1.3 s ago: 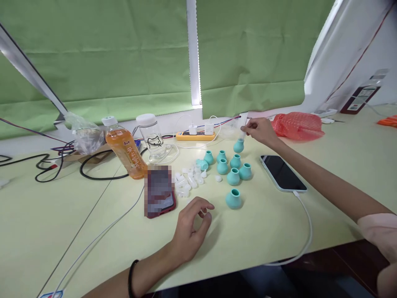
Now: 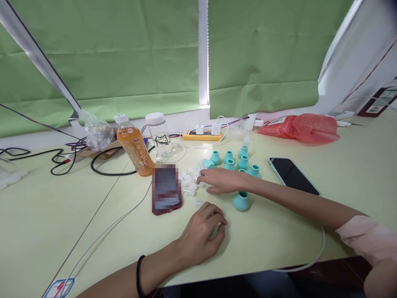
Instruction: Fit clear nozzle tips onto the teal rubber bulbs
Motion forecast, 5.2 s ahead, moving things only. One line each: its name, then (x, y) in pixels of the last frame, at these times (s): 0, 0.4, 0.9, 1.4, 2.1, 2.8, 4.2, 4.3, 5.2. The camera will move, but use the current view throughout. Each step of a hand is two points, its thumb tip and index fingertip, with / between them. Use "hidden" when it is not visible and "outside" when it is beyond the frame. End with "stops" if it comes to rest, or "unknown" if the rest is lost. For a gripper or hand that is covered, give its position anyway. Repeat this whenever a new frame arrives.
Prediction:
clear plastic nozzle base: hidden hidden hidden (211, 193) (212, 200) (207, 194) (209, 197) (209, 197) (238, 173)
left hand: (222, 228)/(229, 228) (218, 220)/(225, 221) (216, 219)/(223, 215) (209, 200)/(208, 194) (213, 204)/(212, 197) (209, 198)/(205, 191) (211, 203)/(210, 195) (211, 203)/(211, 196) (233, 208)/(224, 183)
right hand: (209, 189)/(199, 185) (216, 184)/(207, 185) (212, 180)/(212, 180) (214, 198)/(209, 189) (207, 182)/(205, 183) (212, 192)/(207, 194) (214, 199)/(208, 196) (213, 199)/(208, 198) (238, 177)/(224, 174)

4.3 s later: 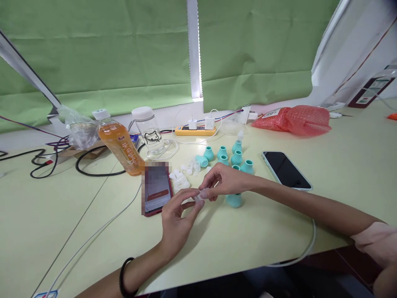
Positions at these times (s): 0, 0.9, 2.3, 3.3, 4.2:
teal rubber bulb: (234, 199) (234, 199) (213, 205) (216, 207) (215, 212)
clear plastic nozzle base: (200, 197) (229, 171) (230, 193) (231, 201) (226, 204)
left hand: (202, 203)/(202, 195) (225, 207)/(216, 181) (225, 204)/(223, 201) (227, 208)/(224, 201) (225, 210)/(226, 201)
right hand: (204, 199)/(200, 197) (229, 176)/(215, 173) (237, 194)/(230, 187) (236, 204)/(226, 196) (215, 176)/(214, 178)

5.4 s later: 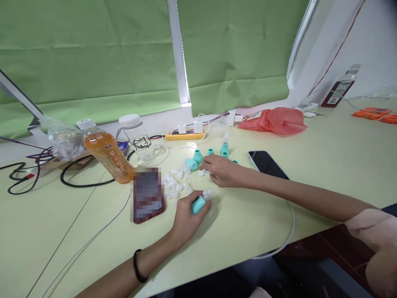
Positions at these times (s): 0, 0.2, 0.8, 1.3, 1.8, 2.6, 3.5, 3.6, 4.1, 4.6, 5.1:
teal rubber bulb: (198, 204) (197, 202) (197, 206) (196, 208) (197, 211) (211, 145) stops
translucent nozzle tip: (212, 178) (214, 177) (212, 189) (210, 192) (210, 194) hidden (209, 135) stops
left hand: (209, 201)/(208, 199) (207, 199)/(207, 198) (210, 200)/(211, 197) (208, 201)/(209, 199) (209, 203)/(211, 198) (208, 209)/(215, 205) (218, 228)/(222, 226) (217, 226)/(220, 224) (194, 189)/(198, 184) (179, 180)/(186, 179) (182, 181)/(181, 180)
right hand: (215, 172)/(203, 172) (213, 181)/(208, 180) (218, 194)/(210, 185) (215, 196)/(212, 189) (214, 198)/(210, 192) (209, 134)/(210, 135) (192, 198)/(181, 185) (190, 198)/(181, 189) (206, 200)/(198, 198) (206, 195)/(201, 193) (202, 190)/(199, 192)

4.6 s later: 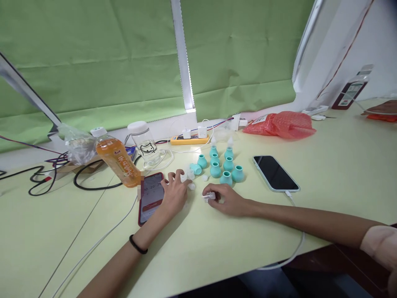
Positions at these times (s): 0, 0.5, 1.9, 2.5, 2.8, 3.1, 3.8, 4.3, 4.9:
left hand: (183, 185)/(191, 183) (187, 185)/(185, 185) (201, 196)/(207, 192) (200, 198)/(204, 195) (203, 196)/(205, 194) (203, 197)/(208, 195) (206, 202)/(208, 194) (206, 206)/(207, 201) (207, 196)/(208, 193)

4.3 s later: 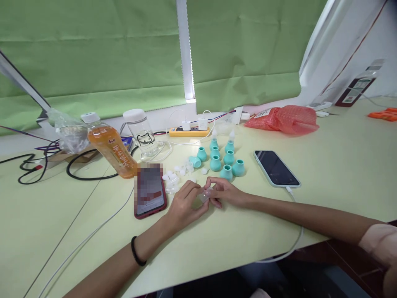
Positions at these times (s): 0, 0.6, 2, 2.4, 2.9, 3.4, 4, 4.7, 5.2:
teal rubber bulb: (226, 172) (226, 172) (222, 180) (229, 190) (228, 194) (228, 199) (229, 203) (234, 195) (232, 193)
clear plastic nozzle base: (207, 194) (205, 189) (199, 183) (211, 191) (212, 194) (210, 199) (215, 205) (218, 191) (215, 186)
left hand: (205, 199)/(207, 194) (207, 189)/(207, 186) (201, 190)/(200, 179) (212, 198)/(211, 188) (212, 197)/(211, 190) (216, 203)/(215, 195) (221, 212)/(224, 203) (205, 170)/(207, 175) (204, 180)/(205, 177)
right hand: (206, 192)/(209, 194) (207, 197)/(208, 187) (224, 189)/(222, 180) (223, 194)/(220, 185) (223, 198)/(221, 192) (222, 210)/(221, 202) (225, 222)/(222, 214) (223, 195)/(221, 195) (221, 190)/(220, 191)

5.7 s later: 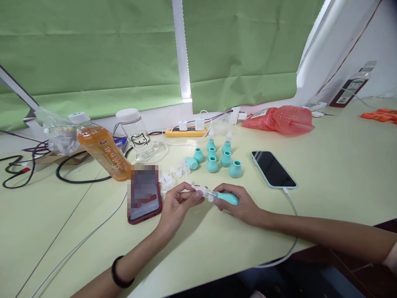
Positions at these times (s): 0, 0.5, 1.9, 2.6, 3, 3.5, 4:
teal rubber bulb: (228, 199) (229, 201) (222, 187) (215, 180) stops
clear plastic nozzle base: (210, 195) (212, 200) hidden (216, 172) stops
translucent nozzle tip: (200, 190) (201, 196) (217, 185) (217, 165) stops
clear plastic nozzle base: hidden hidden (196, 193) (198, 195) (205, 208) stops
left hand: (202, 193)/(197, 195) (204, 199)/(201, 201) (195, 189)/(193, 186) (197, 194)/(194, 188) (202, 217)/(199, 207) (169, 169)/(170, 168) (173, 171)/(174, 171)
right hand: (213, 201)/(214, 200) (214, 206)/(213, 202) (211, 187)/(210, 183) (215, 174)/(226, 151) (206, 215)/(200, 206) stops

